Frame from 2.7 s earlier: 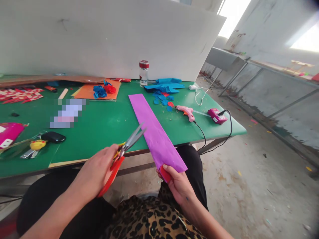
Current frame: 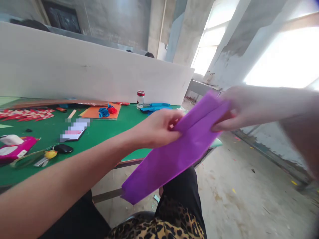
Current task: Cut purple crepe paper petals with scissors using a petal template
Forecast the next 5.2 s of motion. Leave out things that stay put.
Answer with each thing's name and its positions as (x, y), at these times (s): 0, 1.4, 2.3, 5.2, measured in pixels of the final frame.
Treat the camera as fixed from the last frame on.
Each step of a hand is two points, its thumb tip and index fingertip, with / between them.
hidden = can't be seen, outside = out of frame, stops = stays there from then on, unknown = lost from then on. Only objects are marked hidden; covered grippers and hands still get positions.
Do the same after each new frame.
long purple crepe paper strip: (175, 151) (129, 168) (141, 164) (139, 136)
red petal template: hidden (138, 147) (153, 149) (177, 149)
left hand: (187, 136)/(193, 133) (136, 154)/(136, 150) (132, 159)/(131, 147) unknown
right hand: (224, 105)/(208, 127) (144, 141)/(137, 150) (150, 151)/(150, 154) (175, 147)/(176, 150)

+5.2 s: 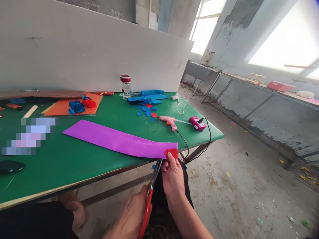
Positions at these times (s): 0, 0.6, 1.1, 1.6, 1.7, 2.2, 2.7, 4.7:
scissors with red and yellow handles: hidden (138, 188) (143, 184) (145, 183) (145, 183) (144, 189) (146, 188) hidden
long purple crepe paper strip: (119, 141) (112, 143) (113, 142) (113, 143) (113, 143) (115, 144) (115, 144) (113, 146)
red petal template: (171, 154) (156, 156) (162, 156) (161, 156) (162, 156) (165, 154) (166, 155) (154, 169)
right hand: (169, 153)/(170, 155) (153, 155)/(155, 158) (158, 155)/(160, 157) (157, 156)/(159, 157) (158, 156)/(159, 156) (162, 154)/(163, 155) (162, 155)/(164, 159) (152, 167)/(153, 167)

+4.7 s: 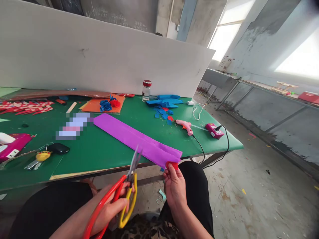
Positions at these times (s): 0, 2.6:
long purple crepe paper strip: (136, 140) (136, 147)
red petal template: (172, 166) (167, 143)
right hand: (170, 164)/(170, 165) (161, 179)/(160, 178)

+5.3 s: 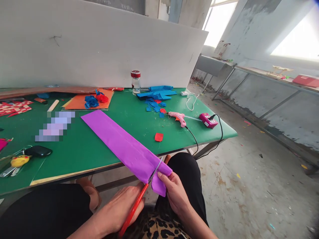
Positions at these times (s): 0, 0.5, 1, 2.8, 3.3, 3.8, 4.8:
scissors with red and yellow handles: hidden (147, 185) hidden (70, 158) stops
long purple crepe paper strip: (125, 145) (124, 144) (118, 145) (120, 73) (99, 81) (76, 90) (76, 90)
small purple crepe paper piece: hidden hidden (176, 174) (146, 137) (134, 145) (129, 134) (112, 136)
right hand: (158, 172)/(156, 170) (159, 173)/(157, 171) (173, 167)/(171, 166) (139, 132)/(138, 133) (134, 148)/(135, 150) (126, 129)/(126, 131) (116, 133)/(116, 136)

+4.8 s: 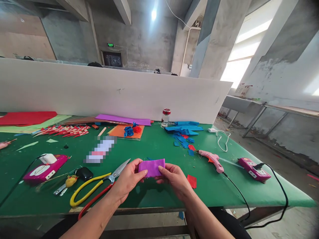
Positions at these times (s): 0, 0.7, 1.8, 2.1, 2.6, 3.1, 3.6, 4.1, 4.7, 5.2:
red petal template: (191, 181) (191, 181) (155, 180) (155, 180) (155, 178) (155, 175) (155, 173) (153, 177) (153, 174) (154, 173)
small purple crepe paper piece: (152, 168) (151, 165) (152, 173) (152, 175) (157, 172) (153, 171) (159, 180) (157, 182) (155, 180) (156, 179)
left hand: (150, 169)/(148, 170) (149, 166)/(146, 167) (160, 178)/(157, 178) (160, 178)/(159, 180) (155, 176)/(158, 177) (149, 173)/(154, 172) (147, 173)/(151, 166) (152, 172)/(149, 171) (153, 171)/(152, 171) (154, 171)/(152, 172)
right hand: (158, 166)/(154, 168) (195, 174)/(194, 171) (158, 175)/(156, 177) (159, 175)/(158, 177) (160, 172)/(157, 166) (159, 172)/(155, 172) (159, 168)/(158, 175) (155, 172)/(155, 176) (154, 174)/(154, 175) (154, 175)/(153, 177)

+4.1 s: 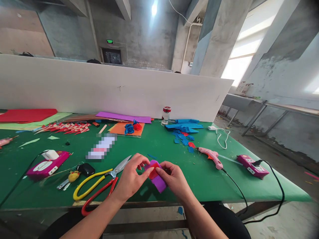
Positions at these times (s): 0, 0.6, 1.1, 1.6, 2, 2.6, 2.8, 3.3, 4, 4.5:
red petal template: (154, 173) (153, 170) (155, 169) (155, 168) (157, 168) (157, 167) (157, 166) (155, 167) (154, 167) (151, 161)
small purple crepe paper piece: (158, 177) (156, 175) (157, 175) (157, 174) (159, 175) (159, 176) (159, 176) (155, 178) (155, 178) (156, 171)
left hand: (152, 168)/(150, 167) (154, 167)/(152, 166) (155, 166)/(153, 168) (154, 167)/(153, 168) (150, 164)/(150, 166) (155, 167)/(152, 173) (154, 166)/(151, 172) (154, 166)/(152, 170) (152, 166)/(153, 165) (147, 161)/(149, 161)
right hand: (155, 167)/(156, 172) (155, 170)/(154, 171) (155, 170)/(154, 173) (155, 170)/(155, 174) (158, 165)/(158, 169) (159, 165)/(159, 169) (159, 165)/(158, 169) (155, 171)/(154, 171) (155, 170)/(152, 172) (158, 168)/(156, 165)

